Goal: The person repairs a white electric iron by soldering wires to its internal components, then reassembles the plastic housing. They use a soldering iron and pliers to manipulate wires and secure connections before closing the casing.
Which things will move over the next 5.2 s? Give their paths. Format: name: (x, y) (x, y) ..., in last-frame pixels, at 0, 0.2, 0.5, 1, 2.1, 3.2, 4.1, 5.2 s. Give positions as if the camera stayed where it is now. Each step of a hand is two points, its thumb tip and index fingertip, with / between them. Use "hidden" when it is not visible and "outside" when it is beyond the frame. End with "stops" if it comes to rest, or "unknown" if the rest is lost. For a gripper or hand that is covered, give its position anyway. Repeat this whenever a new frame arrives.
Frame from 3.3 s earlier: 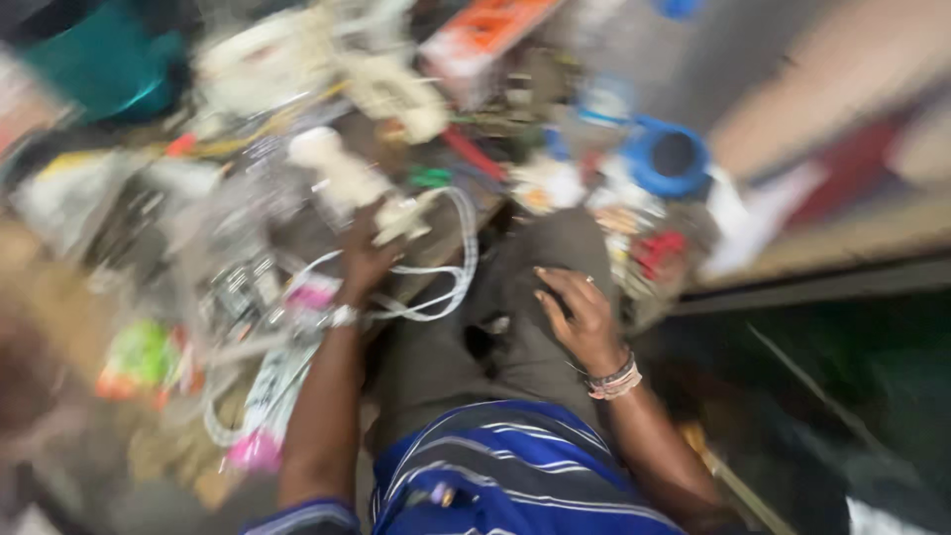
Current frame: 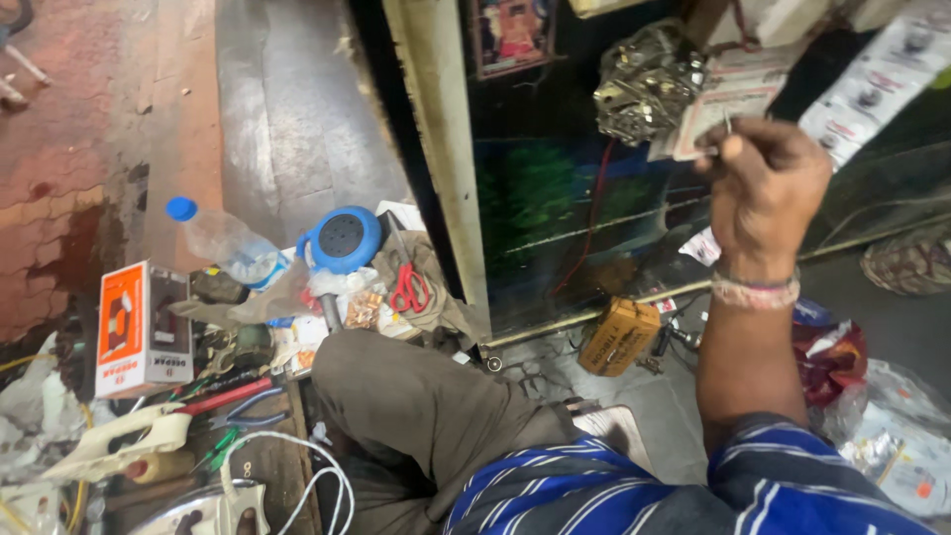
white electric iron with cord: hidden outside (186, 525) (189, 526) (252, 528) (230, 524) outside outside
black-handled screwdriver: hidden hidden hidden (168, 445) (168, 445) hidden (241, 379) (217, 360)
small metal screw: (728, 126) (607, 218) (318, 409) hidden hidden (204, 524) outside outside
right hand: (734, 137)/(734, 127) (617, 229)/(621, 222) (339, 398)/(326, 397) (236, 498)/(209, 503) (234, 514)/(216, 523) (222, 391)/(202, 390) (259, 380)/(254, 377) (208, 384)/(187, 362)

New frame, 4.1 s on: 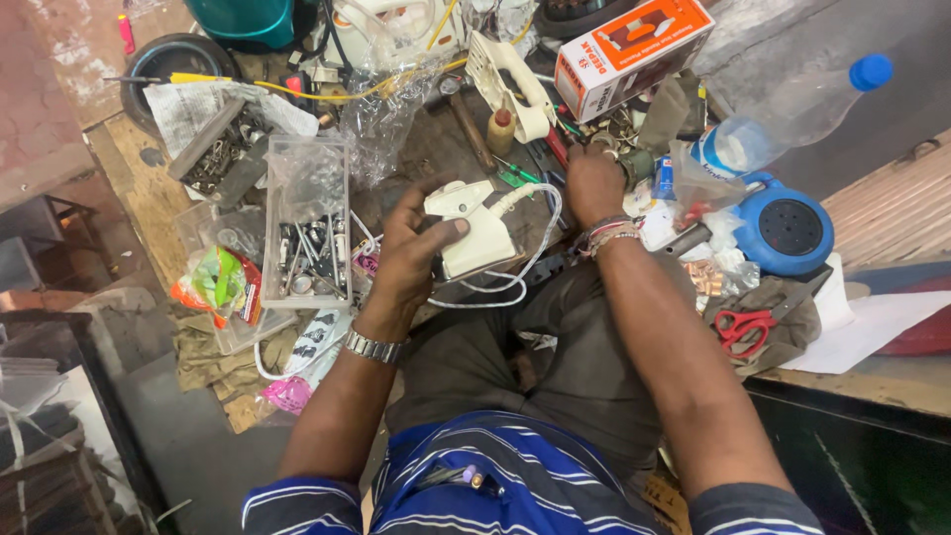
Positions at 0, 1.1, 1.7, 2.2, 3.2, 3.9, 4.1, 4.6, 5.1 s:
black-handled screwdriver: (574, 144) (620, 133) (623, 197) (621, 204) (507, 211) (501, 229) (489, 222) (493, 229) (496, 236)
small metal screw: (462, 207) (467, 211) (471, 209) (452, 226) hidden hidden hidden hidden hidden
right hand: (577, 162)/(577, 154) (591, 137)/(615, 107) (600, 206)/(711, 153) (601, 201)/(703, 162) (493, 232)/(492, 138) (502, 243)/(487, 164) (499, 244)/(465, 168) (490, 243)/(476, 174) (489, 249)/(465, 189)

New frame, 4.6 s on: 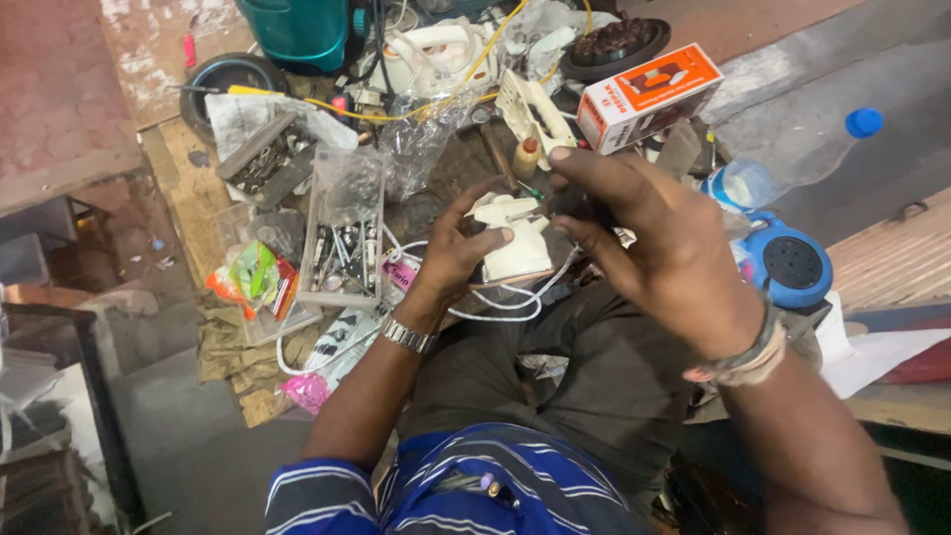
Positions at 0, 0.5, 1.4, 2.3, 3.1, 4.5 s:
white electric iron with cord: (511, 238) (515, 238) (521, 238) (516, 244) (517, 244) (475, 203)
black-handled screwdriver: (568, 202) (572, 206) (575, 194) (580, 207) (580, 210) (629, 199)
left hand: (509, 235)/(503, 180) (512, 235)/(509, 182) (516, 237)/(519, 188) (513, 237)/(517, 192) (514, 241)/(518, 196) (512, 243)/(507, 206)
right hand: (558, 219)/(565, 148) (558, 223)/(555, 159) (588, 216)/(578, 153) (565, 225)/(581, 155) (571, 228)/(577, 163) (622, 208)/(650, 191)

